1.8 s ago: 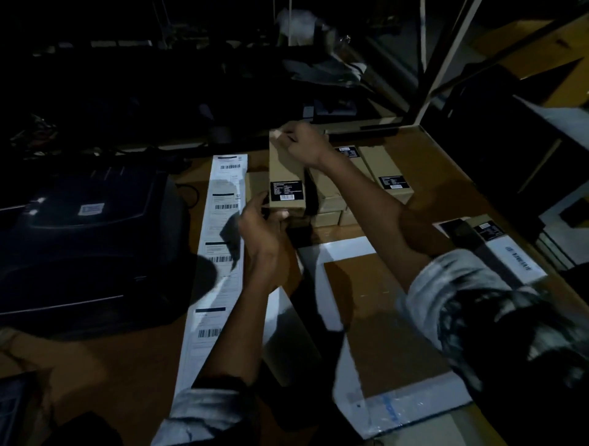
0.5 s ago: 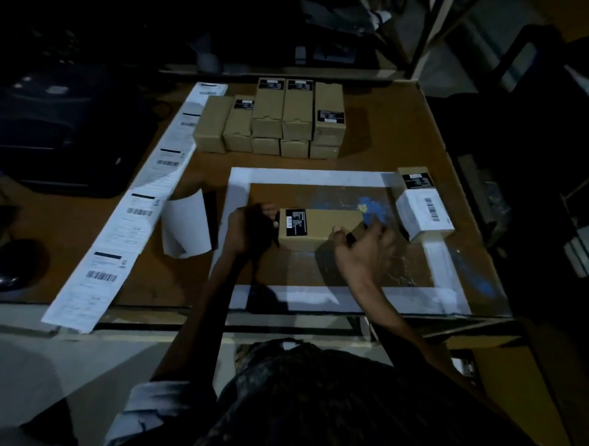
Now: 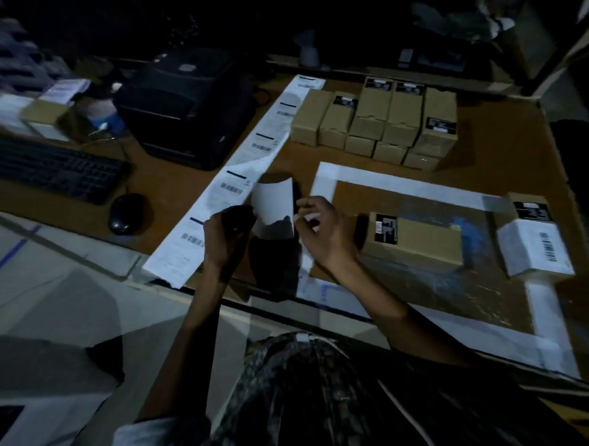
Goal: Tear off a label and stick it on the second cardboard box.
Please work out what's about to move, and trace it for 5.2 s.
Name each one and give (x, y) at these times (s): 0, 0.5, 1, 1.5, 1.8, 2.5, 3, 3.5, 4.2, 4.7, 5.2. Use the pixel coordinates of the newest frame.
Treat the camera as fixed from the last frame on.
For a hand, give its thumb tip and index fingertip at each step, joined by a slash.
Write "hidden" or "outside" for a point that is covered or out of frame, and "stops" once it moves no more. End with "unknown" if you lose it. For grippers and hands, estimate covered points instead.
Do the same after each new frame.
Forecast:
long white strip of labels: (237, 179) (227, 175) (221, 173) (217, 164) (230, 175) (235, 170) (244, 173) (247, 177) (256, 175) (259, 168) (267, 158)
white barcode shipping label: (179, 253) (196, 251) (201, 252) (198, 231) (205, 244) (182, 242) (215, 251) (212, 252) (212, 247) (193, 223) (182, 209)
white barcode shipping label: (222, 195) (222, 195) (219, 187) (217, 175) (228, 189) (220, 188) (229, 188) (233, 188) (241, 185) (239, 185) (243, 180)
right hand: (298, 216)/(299, 206) (218, 215)/(237, 205) (210, 206)/(216, 212) (221, 212)/(221, 215) (237, 200)/(242, 210) (230, 211)/(231, 214) (237, 208)/(239, 213) (243, 211)/(244, 214) (234, 231)/(236, 226) (213, 234)/(215, 229) (221, 206)/(234, 201)

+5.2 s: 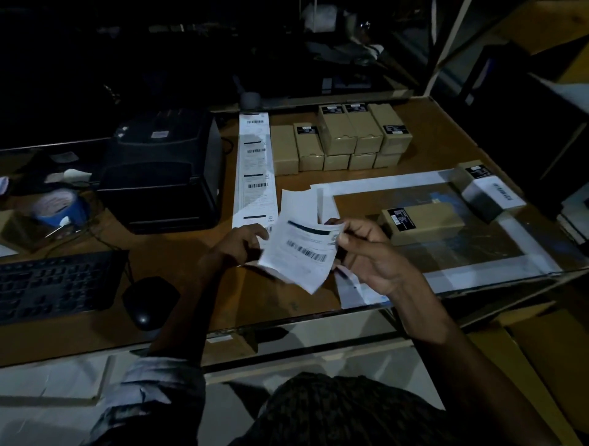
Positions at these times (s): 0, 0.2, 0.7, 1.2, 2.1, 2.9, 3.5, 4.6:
long white strip of labels: (255, 198) (256, 218) (250, 219) stops
white barcode shipping label: (301, 255) (350, 265) (438, 277) (449, 230) (451, 208) (440, 219) (436, 222) (437, 225)
white barcode shipping label: (253, 223) (259, 228) (259, 238) stops
left hand: (257, 254)/(264, 242) (265, 264)/(268, 245) (438, 236)/(433, 234) (457, 187)/(454, 188) (447, 182)/(444, 180) (433, 192)/(426, 195) (431, 195)/(419, 196) (432, 204)/(417, 203)
right hand: (336, 238)/(326, 232) (366, 220)/(361, 219) (442, 239)/(437, 236) (462, 237)/(455, 239) (452, 222)/(442, 225) (447, 228)/(448, 232) (441, 230)/(444, 233) (444, 234)/(453, 235)

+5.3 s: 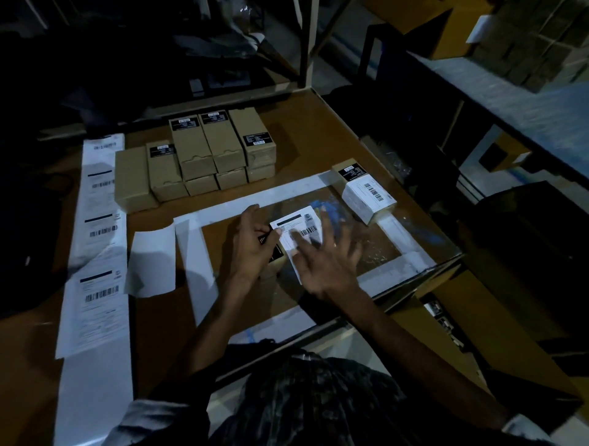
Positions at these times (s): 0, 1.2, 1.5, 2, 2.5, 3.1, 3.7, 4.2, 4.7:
small cardboard box with black sticker: (282, 246) (294, 238) (294, 239) (295, 242) (295, 242) (289, 235) (288, 230) (289, 220) (287, 214)
white barcode shipping label: (301, 239) (311, 251) (310, 251) (311, 253) (311, 252) (307, 237) (303, 227) (300, 218) (297, 211)
left hand: (280, 230)/(257, 205) (287, 228)/(284, 218) (289, 226)/(281, 224) (291, 229)/(287, 222) (294, 236)/(274, 213) (288, 220)/(281, 220) (294, 222)/(279, 218) (296, 222)/(280, 212) (296, 220)/(277, 206)
right hand: (294, 251)/(294, 226) (299, 222)/(296, 217) (301, 220)/(305, 220) (300, 228)/(298, 222) (322, 213)/(318, 204) (312, 214)/(308, 224) (309, 231)/(306, 217) (307, 226)/(309, 213) (308, 226)/(308, 211)

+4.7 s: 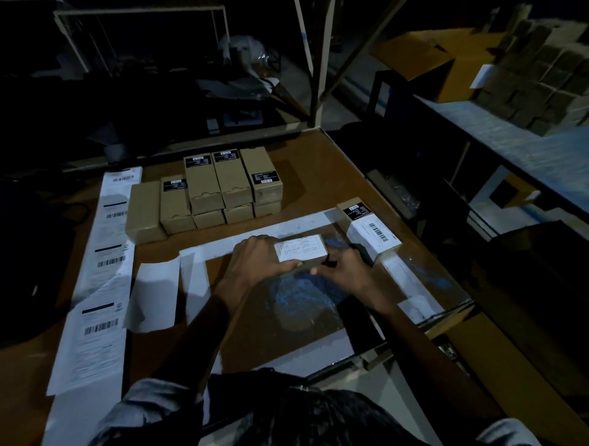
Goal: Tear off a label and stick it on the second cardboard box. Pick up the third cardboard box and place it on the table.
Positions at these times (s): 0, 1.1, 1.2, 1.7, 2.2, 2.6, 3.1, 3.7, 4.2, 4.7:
small cardboard box with black sticker: (290, 253) (288, 255) (288, 256) (288, 257) (292, 259) (291, 278) (300, 298) (330, 242) (374, 216) (374, 212)
white barcode shipping label: (300, 249) (299, 248) (299, 248) (299, 249) (304, 256) (305, 279) (308, 296) (342, 249) (380, 221) (380, 218)
left hand: (299, 259)/(280, 243) (290, 264)/(281, 236) (291, 264)/(282, 238) (290, 267)/(282, 240) (291, 276)/(285, 243) (287, 302)/(281, 260) (297, 310)/(287, 266) (317, 250)/(287, 226) (344, 219)/(347, 199) (325, 260)/(323, 248)
right hand: (310, 265)/(311, 249) (321, 253)/(319, 256) (307, 260)/(312, 253) (318, 256)/(318, 254) (339, 253)/(331, 244) (320, 285)/(321, 259) (329, 321)/(327, 279) (349, 280)/(367, 246) (376, 244)/(398, 228) (358, 258)/(380, 229)

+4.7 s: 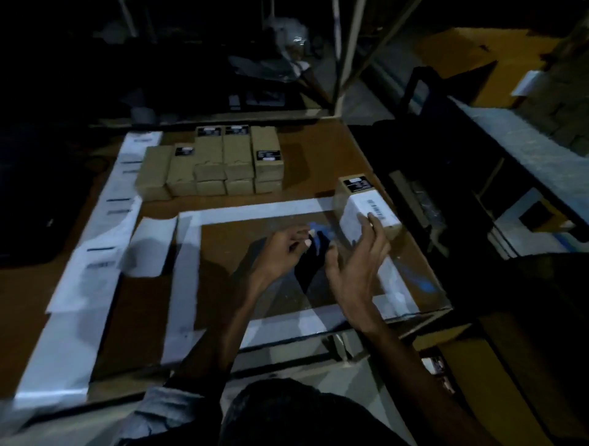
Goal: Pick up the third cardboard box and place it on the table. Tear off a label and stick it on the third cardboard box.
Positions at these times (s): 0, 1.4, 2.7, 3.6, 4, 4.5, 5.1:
small cardboard box with black sticker: (155, 173) (153, 171) (266, 266) (255, 269) (237, 272) (218, 272) (218, 272)
long white strip of labels: (98, 256) (98, 256) (98, 256) (98, 256) (98, 256) (107, 251) (122, 252)
white barcode shipping label: (87, 278) (87, 278) (87, 278) (87, 278) (87, 278) (95, 271) (114, 276)
left hand: (307, 240)/(309, 230) (149, 193)/(138, 187) (221, 283)/(215, 258) (244, 249)/(247, 251) (219, 290)/(214, 255) (109, 284)/(104, 270) (99, 312)/(89, 295)
right hand: (336, 242)/(362, 217) (140, 148)/(161, 155) (297, 272)/(302, 224) (259, 296)/(280, 252) (266, 276)/(280, 284) (153, 283)/(163, 273) (104, 227)/(113, 225)

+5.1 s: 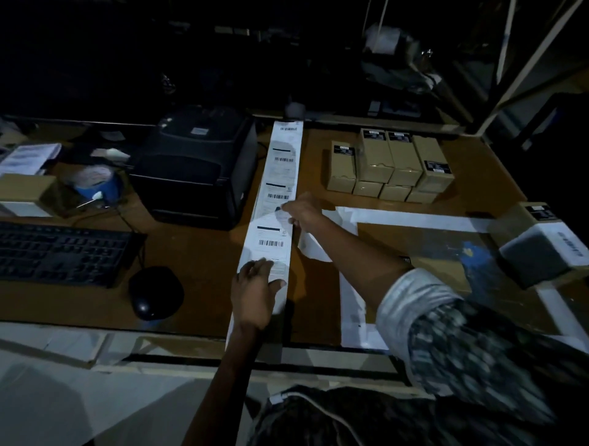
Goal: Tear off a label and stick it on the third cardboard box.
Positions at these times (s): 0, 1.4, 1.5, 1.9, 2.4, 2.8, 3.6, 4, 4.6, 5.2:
long white strip of labels: (270, 232) (274, 224) (272, 226) (272, 232) (275, 228) (288, 232) (290, 245) (298, 240) (300, 237) (298, 213)
white barcode shipping label: (266, 252) (260, 237) (257, 236) (259, 244) (260, 240) (287, 265) (288, 268) (304, 270) (323, 228) (364, 262)
left hand: (280, 283)/(271, 266) (309, 220)/(298, 236) (306, 229)/(295, 241) (297, 236)/(295, 245) (288, 234)/(288, 244) (289, 236)/(287, 245) (285, 223)/(280, 235) (285, 219)/(283, 225) (280, 236)/(286, 226) (360, 198)/(361, 211)
right hand: (284, 207)/(287, 207) (304, 208)/(301, 212) (304, 219)/(300, 222) (300, 230)/(299, 230) (299, 224)/(294, 221) (306, 215)/(304, 217) (294, 238)/(299, 243) (313, 250)/(315, 247) (349, 230)/(343, 230) (392, 249)/(389, 244)

